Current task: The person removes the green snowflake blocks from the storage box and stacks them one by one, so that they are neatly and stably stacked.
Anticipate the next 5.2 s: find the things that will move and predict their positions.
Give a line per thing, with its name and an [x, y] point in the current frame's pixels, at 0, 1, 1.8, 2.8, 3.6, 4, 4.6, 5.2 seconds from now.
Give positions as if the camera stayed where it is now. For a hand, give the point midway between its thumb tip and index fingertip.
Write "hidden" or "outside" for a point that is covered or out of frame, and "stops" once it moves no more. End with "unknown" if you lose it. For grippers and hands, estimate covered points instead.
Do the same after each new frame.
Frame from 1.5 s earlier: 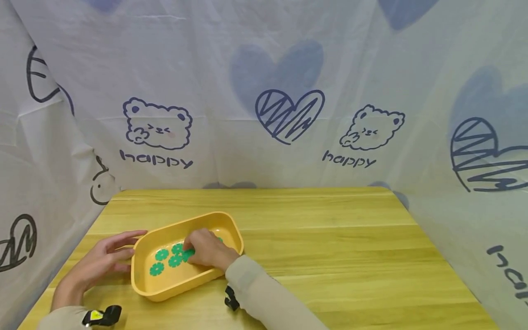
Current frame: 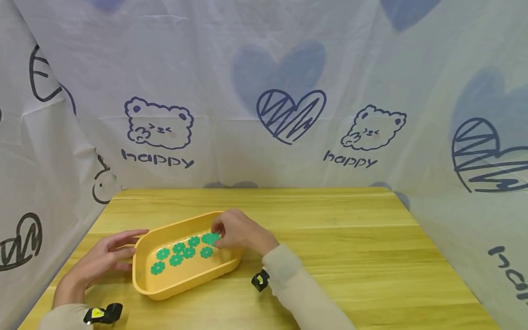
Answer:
green snowflake block: [212, 239] [272, 233] [292, 241] [298, 246] stops
right hand: [215, 235] [271, 230] [288, 238] [295, 242] [290, 238] [269, 228] [228, 232] [208, 242]

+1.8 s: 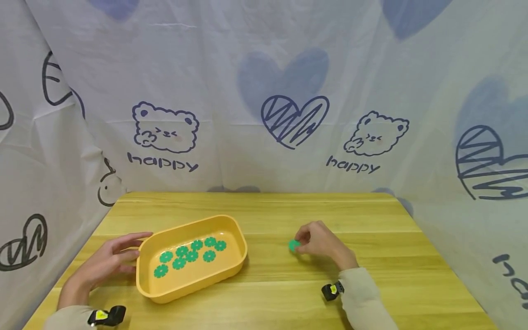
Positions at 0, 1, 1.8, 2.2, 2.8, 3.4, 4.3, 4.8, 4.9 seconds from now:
right hand: [291, 242] [298, 247] [293, 242] [271, 232] [231, 235] [211, 245] [210, 251] stops

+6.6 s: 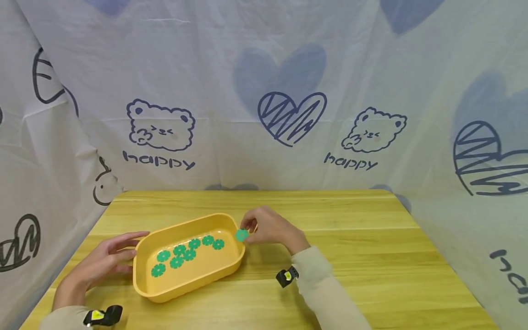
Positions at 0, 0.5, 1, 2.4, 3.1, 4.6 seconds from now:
green snowflake block: [242, 236] [258, 235] [280, 238] [299, 248] stops
right hand: [243, 233] [258, 233] [279, 235] [296, 244] stops

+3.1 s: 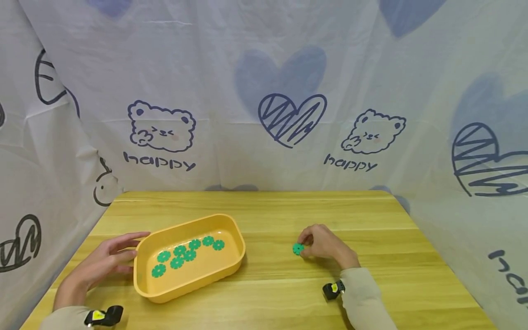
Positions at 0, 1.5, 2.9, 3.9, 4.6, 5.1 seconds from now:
right hand: [296, 246] [296, 245] [227, 237] [223, 235] [216, 242] [215, 245]

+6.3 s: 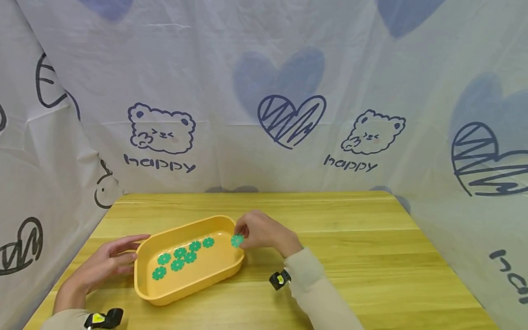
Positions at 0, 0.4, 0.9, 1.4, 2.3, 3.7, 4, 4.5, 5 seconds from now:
green snowflake block: [238, 241] [251, 243] [275, 242] [291, 244] [299, 249] stops
right hand: [237, 238] [252, 240] [272, 240] [288, 242] [296, 246] [295, 247] [296, 247] [296, 246] [291, 239]

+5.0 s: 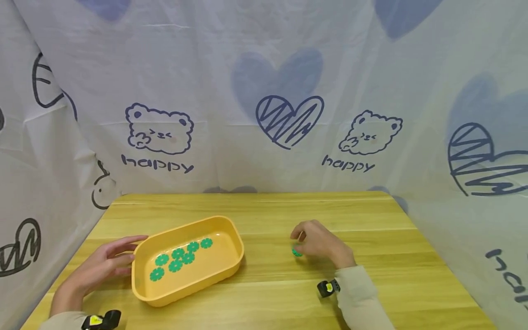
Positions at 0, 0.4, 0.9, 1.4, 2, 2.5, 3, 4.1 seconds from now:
green snowflake block: [206, 243] [206, 243] [206, 243] [206, 244] [206, 247] [204, 249] [204, 255] [211, 247]
right hand: [289, 240] [258, 236] [219, 238] [206, 242] [207, 241] [205, 245] [206, 249] [214, 244]

